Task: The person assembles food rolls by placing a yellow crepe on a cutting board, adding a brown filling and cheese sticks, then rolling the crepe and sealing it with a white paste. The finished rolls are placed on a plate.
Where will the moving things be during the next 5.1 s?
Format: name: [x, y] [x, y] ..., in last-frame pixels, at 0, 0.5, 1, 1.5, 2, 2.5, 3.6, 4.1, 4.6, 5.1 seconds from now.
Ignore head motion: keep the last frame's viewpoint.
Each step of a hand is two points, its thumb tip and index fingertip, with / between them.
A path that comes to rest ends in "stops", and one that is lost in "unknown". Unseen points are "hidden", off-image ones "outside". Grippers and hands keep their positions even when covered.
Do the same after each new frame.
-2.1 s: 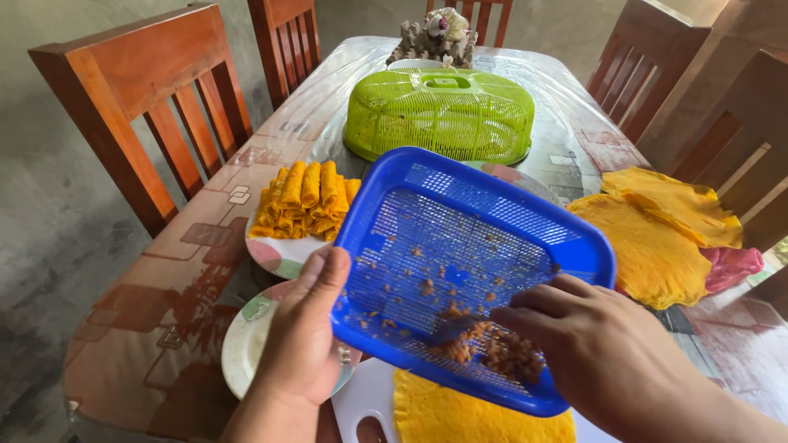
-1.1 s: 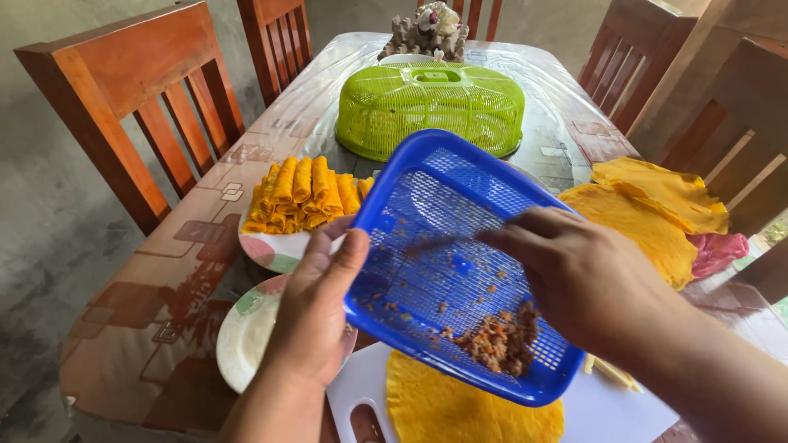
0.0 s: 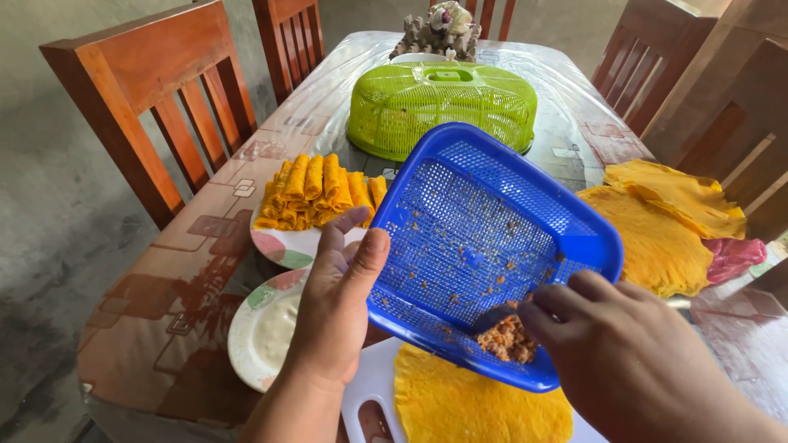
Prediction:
blue plastic strainer basket: [485, 253] [503, 248] [485, 250] [478, 251] [480, 249] [477, 245] [449, 237] [445, 250] [462, 257] [447, 241]
metal spoon: [507, 313] [455, 300] [520, 300] [520, 300] [552, 218] [564, 230] [533, 279] [509, 280] [455, 280] [508, 288]
brown minced filling: [507, 341] [511, 336] [516, 332] [510, 330] [517, 324] [510, 322] [488, 316] [484, 332] [492, 346] [486, 325]
left hand: [370, 233]/[371, 212] [381, 237]/[386, 220] [363, 236]/[375, 220] [354, 234]/[371, 219] [357, 234]/[372, 216] [370, 235]/[371, 220] [332, 256]/[335, 229] [312, 253]/[328, 224] [327, 257]/[327, 216] [329, 239]/[329, 214]
right hand: [556, 348]/[533, 318] [522, 352]/[479, 306] [589, 334]/[541, 297] [581, 318]/[540, 298] [601, 249]/[586, 227] [638, 273]/[605, 241] [588, 309]/[567, 286] [573, 290]/[549, 279] [526, 294]/[494, 276] [575, 301]/[537, 287]

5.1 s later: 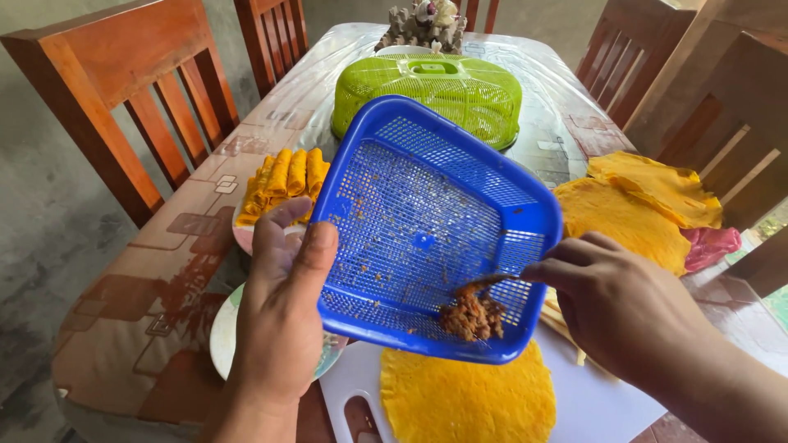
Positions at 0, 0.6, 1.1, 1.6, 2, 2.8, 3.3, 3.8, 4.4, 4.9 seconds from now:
blue plastic strainer basket: [433, 231] [434, 219] [436, 216] [457, 221] [450, 236] [393, 210] [369, 217] [363, 238] [363, 234] [413, 237]
metal spoon: [495, 279] [496, 293] [503, 282] [518, 284] [523, 282] [522, 370] [493, 378] [495, 398] [504, 394] [473, 297]
brown minced filling: [473, 316] [478, 295] [467, 286] [487, 275] [494, 278] [495, 372] [468, 389] [469, 420] [472, 422] [479, 411]
left hand: [314, 229]/[314, 204] [346, 158]/[351, 184] [380, 125]/[390, 148] [401, 128]/[406, 163] [354, 168]/[365, 185] [282, 194]/[294, 203] [238, 234]/[258, 232] [216, 272]/[245, 261] [226, 281]/[241, 250] [289, 266]/[287, 227]
right hand: [560, 292]/[523, 278] [534, 315]/[505, 295] [531, 293]/[510, 276] [551, 290]/[531, 284] [562, 286]/[543, 278] [569, 373]/[537, 367] [551, 405]/[517, 384] [554, 418]/[535, 398] [562, 419]/[545, 396] [541, 320]/[518, 298]

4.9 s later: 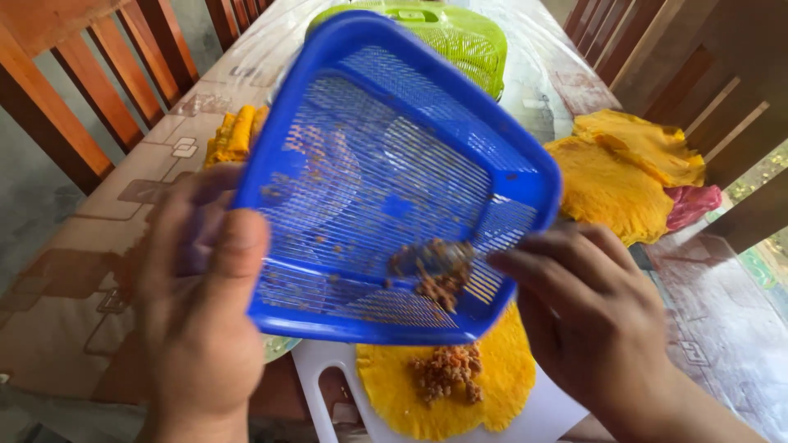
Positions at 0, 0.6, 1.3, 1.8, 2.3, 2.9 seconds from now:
blue plastic strainer basket: [388, 191] [419, 189] [414, 241] [401, 260] [414, 257] [410, 253]
metal spoon: [456, 257] [509, 234] [475, 315] [494, 351] [474, 295] [498, 285]
left hand: [240, 224]/[243, 181] [289, 204]/[295, 162] [265, 321]/[258, 243] [243, 364]/[240, 271] [256, 365]/[253, 271] [276, 354]/[258, 255]
right hand: [527, 279]/[504, 257] [568, 245]/[547, 233] [539, 354]/[516, 326] [555, 386]/[536, 361] [531, 329]/[507, 299] [557, 319]/[532, 293]

